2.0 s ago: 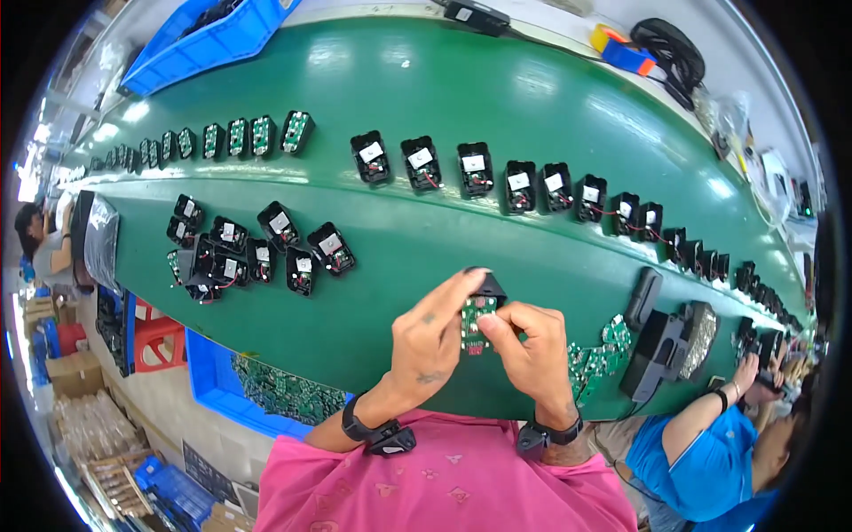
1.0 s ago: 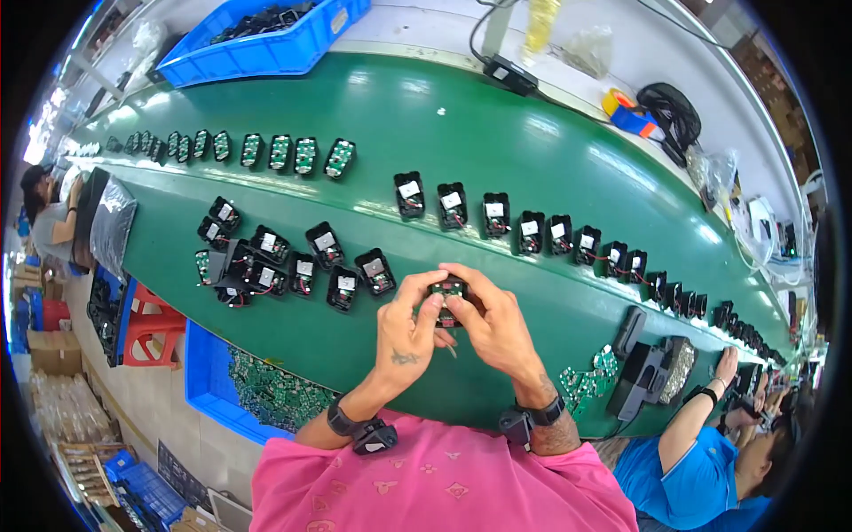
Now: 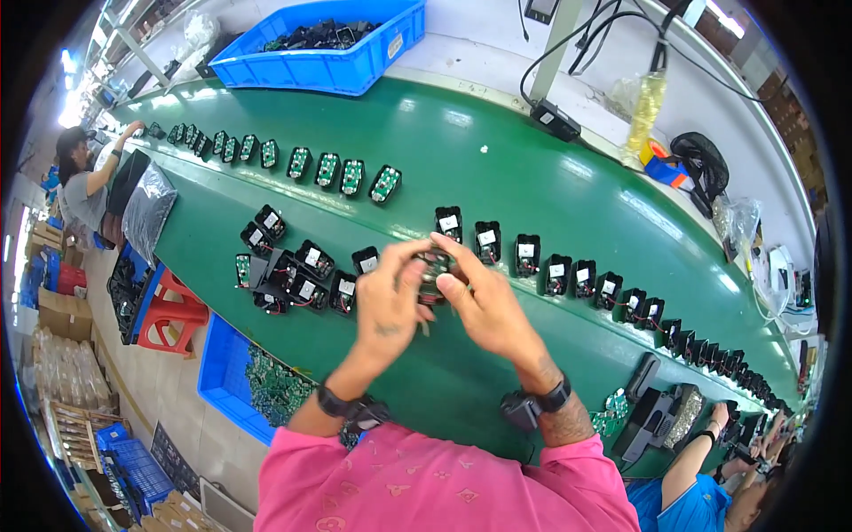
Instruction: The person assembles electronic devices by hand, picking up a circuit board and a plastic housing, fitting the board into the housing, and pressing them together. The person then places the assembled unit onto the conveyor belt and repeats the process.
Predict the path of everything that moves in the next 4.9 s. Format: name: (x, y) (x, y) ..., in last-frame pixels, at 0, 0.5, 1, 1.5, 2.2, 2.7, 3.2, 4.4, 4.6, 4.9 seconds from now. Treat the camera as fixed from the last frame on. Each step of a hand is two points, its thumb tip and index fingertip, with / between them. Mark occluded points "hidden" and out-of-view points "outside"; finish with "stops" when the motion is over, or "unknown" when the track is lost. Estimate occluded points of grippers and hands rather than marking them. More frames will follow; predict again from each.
black plastic housing: (433, 275) (411, 201) stops
green circuit board: (433, 273) (412, 199) stops
black plastic housing: (449, 225) (461, 315) (501, 366) (506, 356) (533, 379) (531, 370) (537, 373) (550, 378) (547, 378) (555, 375)
green circuit board: hidden hidden hidden hidden hidden (589, 410) (545, 391) (548, 376) stops
left hand: (413, 258)/(418, 244) (407, 190)/(411, 179) (462, 365)/(488, 314) (506, 377)/(507, 330) (535, 376)/(534, 382) (537, 384)/(533, 386) (540, 391)/(544, 385) (548, 382)/(558, 352) stops
right hand: (447, 281)/(445, 238) (462, 334)/(471, 288) (590, 432)/(610, 422) (561, 449)/(610, 430) (579, 446)/(588, 431) (605, 404)/(592, 404) (561, 385)/(558, 379) (550, 387)/(554, 383) (550, 381)/(558, 372) (551, 377)/(557, 366)

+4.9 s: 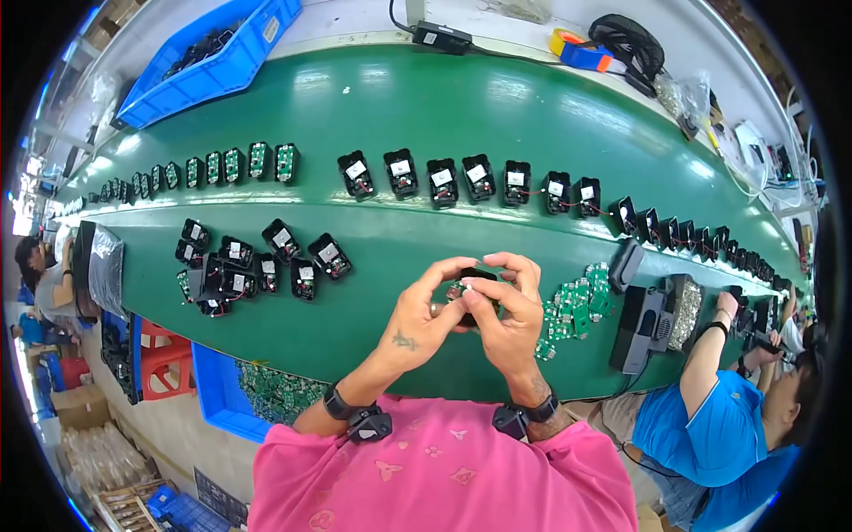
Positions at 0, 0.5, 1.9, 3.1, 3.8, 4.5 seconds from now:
black plastic housing: (473, 294) (471, 264) (447, 266) (443, 285) (442, 259) (421, 265)
green circuit board: (463, 291) (475, 265) (452, 275) (442, 298) (446, 269) (420, 265)
left hand: (463, 300)/(467, 262) (465, 283)/(470, 243) (446, 279)/(434, 243) (429, 300)/(433, 267) (427, 284)/(429, 242) (407, 261)/(407, 242)
right hand: (467, 297)/(467, 283) (503, 272)/(497, 273) (475, 279)/(479, 279) (482, 304)/(487, 322) (450, 274)/(459, 290) (427, 268)/(424, 233)

